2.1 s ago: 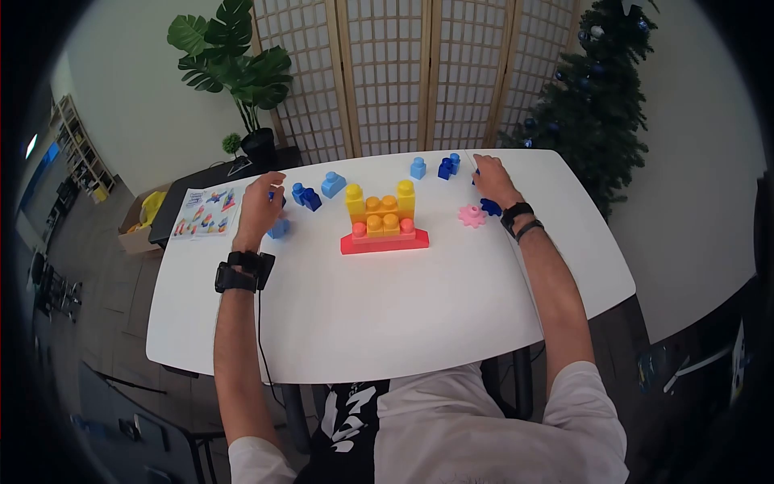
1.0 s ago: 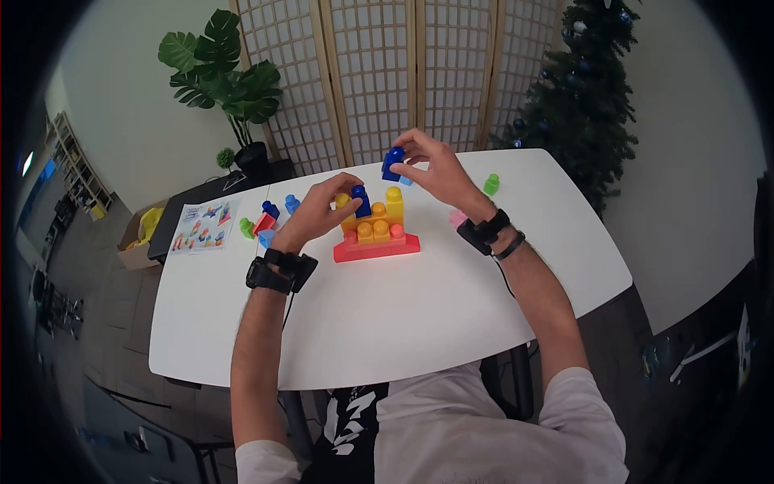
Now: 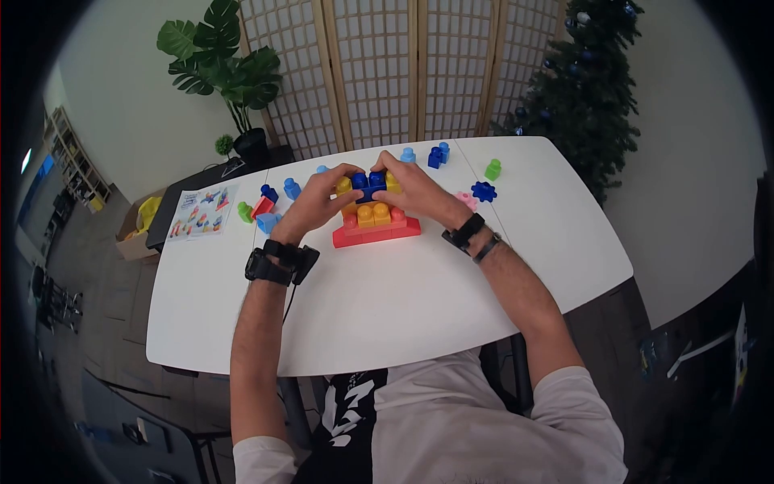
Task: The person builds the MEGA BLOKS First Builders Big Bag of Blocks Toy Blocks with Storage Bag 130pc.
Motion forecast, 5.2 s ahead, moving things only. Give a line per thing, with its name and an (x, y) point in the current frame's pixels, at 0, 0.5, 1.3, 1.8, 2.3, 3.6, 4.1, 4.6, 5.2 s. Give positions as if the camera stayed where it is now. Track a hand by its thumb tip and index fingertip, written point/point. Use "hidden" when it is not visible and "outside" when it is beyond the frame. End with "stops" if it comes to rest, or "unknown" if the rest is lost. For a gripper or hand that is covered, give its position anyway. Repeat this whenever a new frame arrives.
green block: (244, 212) (244, 212) (244, 212) (241, 214) (320, 160) (341, 177) stops
green block: (493, 169) (493, 169) (493, 169) (491, 162) (433, 134) (394, 168) stops
dark blue block: (435, 157) (435, 157) (435, 157) (435, 157) (435, 157) hidden (434, 155) (442, 174) (453, 186)
left hand: (360, 191)/(360, 170) (361, 193)/(361, 173) (242, 162)/(240, 152) (243, 209)/(240, 198) (329, 153)/(321, 142) (357, 196)/(347, 160) (295, 183)/(294, 174) (275, 172)/(272, 163) (270, 191)/(264, 182)
right hand: (373, 192)/(379, 169) (375, 193)/(379, 171) (479, 156)/(484, 139) (492, 165)/(494, 150) (439, 133)/(439, 114) (394, 180)/(396, 140) (438, 163)/(436, 145) (446, 173)/(447, 163) (454, 182)/(456, 175)

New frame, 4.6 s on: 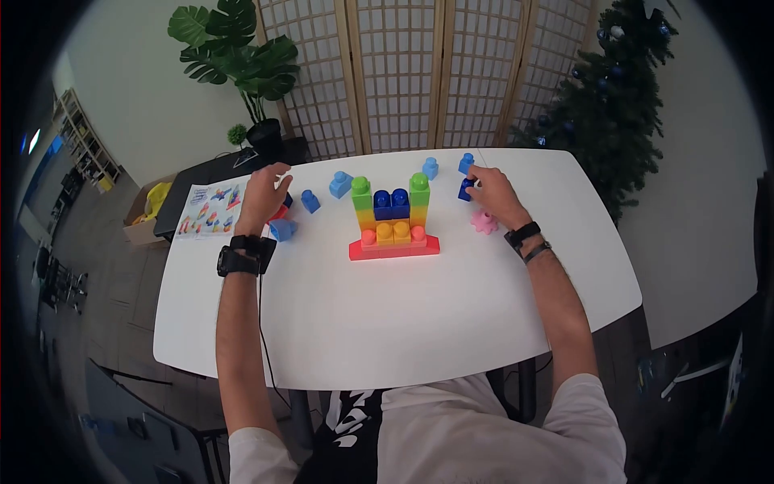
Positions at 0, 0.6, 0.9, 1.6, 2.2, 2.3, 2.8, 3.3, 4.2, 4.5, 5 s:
dark blue block: (288, 200) (288, 195) (322, 145) (380, 187) (380, 186) (379, 186) (381, 189) (381, 192) (381, 192) (382, 199) (382, 199)
dark blue block: (466, 189) (476, 203) (474, 201) (460, 164) (401, 172) (404, 169) (401, 189) (401, 193) (402, 194) stops
left hand: (290, 176)/(287, 166) (284, 194)/(277, 183) (313, 142)/(310, 126) (383, 192)/(375, 176) (383, 191)/(378, 175) (383, 191)/(378, 175) (386, 198)/(379, 176) (386, 209)/(377, 173) (389, 211)/(377, 188) (340, 169)/(354, 153) (287, 163)/(284, 157)
right hand: (469, 187)/(471, 177) (477, 199)/(479, 191) (475, 198)/(479, 191) (465, 159)/(467, 151) (400, 167)/(400, 155) (403, 165)/(405, 153) (399, 187)/(405, 172) (400, 209)/(397, 171) (396, 213)/(395, 168) (434, 153)/(441, 118) (464, 167)/(464, 139)

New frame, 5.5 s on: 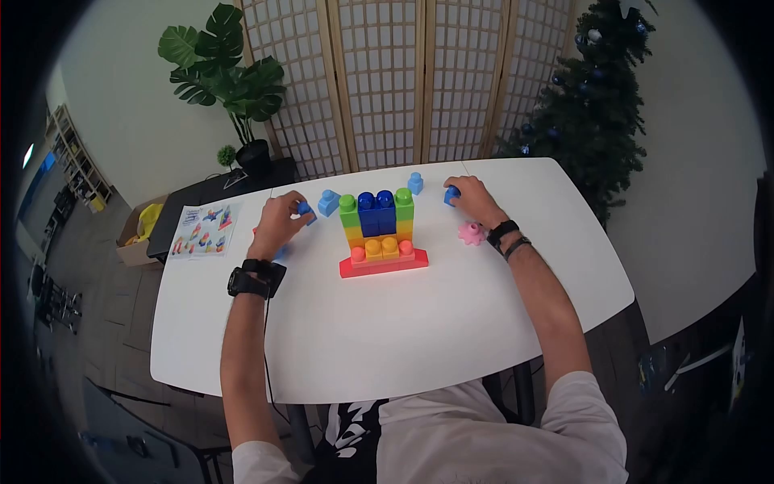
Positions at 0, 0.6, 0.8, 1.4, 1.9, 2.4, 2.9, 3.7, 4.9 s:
medium blue block: (306, 213) (366, 196) (366, 196) (366, 197) (363, 199) (371, 200) stops
medium blue block: (451, 195) (418, 171) (395, 187) (386, 198) stops
wide light blue rounded block: (328, 202) (328, 202) (328, 202) (328, 202) (328, 202) (328, 202) (330, 199) (374, 175) (372, 178)
small light blue block: (415, 183) (415, 183) (415, 183) (415, 183) (415, 183) (415, 183) (415, 183) (413, 162) (370, 150)
left hand: (310, 217)/(303, 202) (368, 199)/(366, 176) (370, 200)/(366, 178) (371, 208)/(368, 177) (373, 212)/(369, 173) (301, 196)/(286, 177) (336, 203)/(329, 186) (375, 188)/(372, 161) (376, 206)/(374, 180)
right hand: (453, 196)/(446, 179) (419, 166)/(414, 140) (397, 179)/(386, 152) (378, 210)/(376, 170) (375, 213)/(377, 165) (459, 175)/(461, 158) (442, 185)/(444, 170) (411, 162)/(412, 147) (369, 183)/(358, 124)

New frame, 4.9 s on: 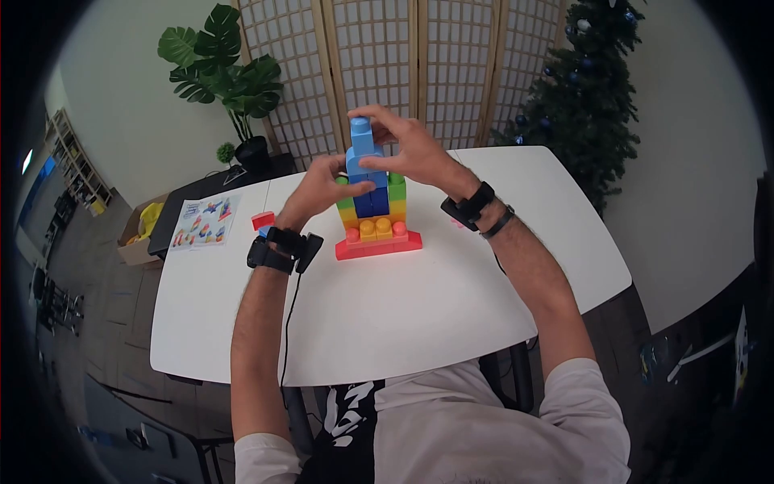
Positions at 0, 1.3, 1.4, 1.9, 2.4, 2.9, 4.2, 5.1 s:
green block: (345, 198) (345, 198) (345, 198) (345, 198) (345, 198) (345, 198) (345, 198) (347, 179)
light blue block with peg: (264, 231) (273, 236) (270, 234) (317, 211) (356, 206) (351, 212) (360, 211) (359, 211)
red block with peg: (262, 220) (262, 220) (262, 220) (262, 220) (262, 220) (267, 221) (364, 177) (390, 207)
left hand: (369, 188)/(367, 165) (269, 241)/(271, 219) (265, 243)/(263, 224) (314, 223)/(305, 206) (342, 220)/(330, 189) (264, 219)/(258, 200) (359, 219)/(333, 159) (364, 232)/(357, 196)
right hand: (360, 163)/(350, 109) (457, 180)/(454, 177) (452, 177)/(450, 174) (383, 204)/(378, 191) (357, 201)/(365, 194) (363, 213)/(365, 216) (385, 171)/(388, 158) (395, 201)/(390, 192)

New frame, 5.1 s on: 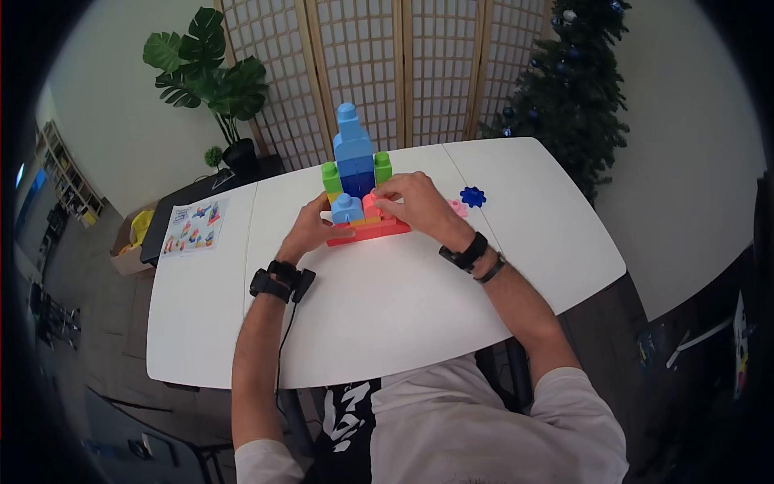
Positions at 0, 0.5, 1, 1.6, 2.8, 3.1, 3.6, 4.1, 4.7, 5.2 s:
red and yellow block structure: (369, 225) (359, 212) (342, 227) (342, 229) (358, 216) stops
green block: (382, 167) (360, 151) (357, 147) (357, 147) (360, 149) stops
dark blue block: (350, 184) (338, 174) (337, 170) stops
dark blue block: (366, 180) (350, 166) (348, 163) (349, 162) stops
medium blue block: (347, 168) (333, 158) (331, 156) (332, 157) stops
medium blue block: (364, 165) (347, 149) (345, 147) (345, 147) stops
wide light blue rounded block: (353, 145) (335, 137) (331, 135) (333, 137) stops
small light blue block: (348, 120) (329, 113) (327, 112) (328, 112) stops
red block with peg: (376, 203) (365, 184) stops
dark blue gear: (473, 196) (471, 197) (352, 204) stops
pink gear: (458, 208) (458, 208) (458, 208) (458, 208) (449, 212) (392, 194) (375, 187) stops
right hand: (382, 197)/(377, 188) (479, 194)/(472, 187) (360, 213)/(366, 201) (354, 212)/(361, 199) (455, 203)/(457, 200) (399, 198)/(402, 188) (382, 194)/(385, 181) (385, 196)/(386, 186) (385, 195)/(384, 183) (385, 198)/(387, 188)

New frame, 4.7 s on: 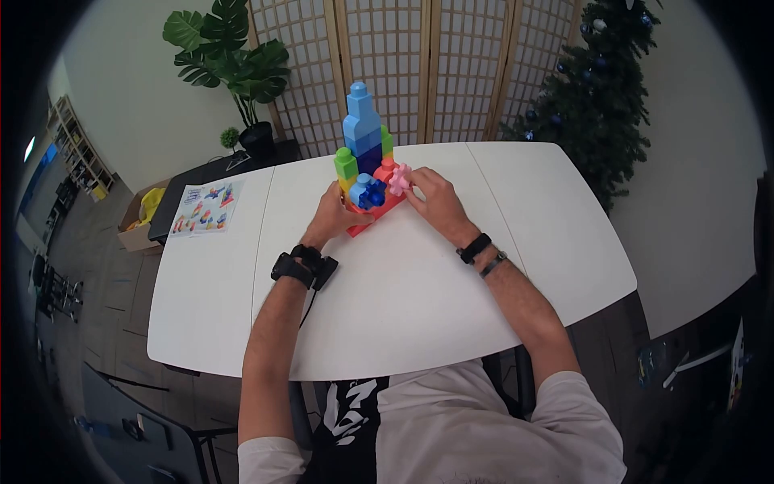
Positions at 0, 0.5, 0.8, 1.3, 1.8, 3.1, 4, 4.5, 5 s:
green block: (387, 139) (389, 139) (389, 139) (389, 139) (394, 142) (406, 150) stops
dark blue block: (376, 152) (379, 154) (378, 154) (378, 153) (382, 154) (391, 159) stops
medium blue block: (375, 138) (376, 139) (376, 139) (377, 138) (381, 140) (390, 144) stops
wide light blue rounded block: (362, 125) (364, 125) (363, 125) (364, 125) (368, 126) (380, 125) stops
small light blue block: (359, 99) (361, 100) (360, 99) (360, 98) (366, 99) (377, 100) stops
red block with peg: (386, 171) (388, 170) (387, 171) (387, 170) (392, 173) (399, 179) stops
left hand: (375, 216)/(360, 180) (374, 216)/(363, 181) (373, 217)/(364, 183) (376, 217)/(365, 182) (374, 218)/(367, 181) (359, 165)/(349, 141) (339, 130)/(324, 98) (78, 255)/(44, 172) (117, 386)/(100, 394)
right hand: (408, 189)/(408, 176) (408, 192)/(411, 182) (408, 193)/(408, 185) (403, 188)/(403, 179) (423, 162)/(434, 191) (422, 176)/(423, 159) (427, 117)/(430, 96) (559, 152)/(556, 103) (655, 246)/(645, 223)

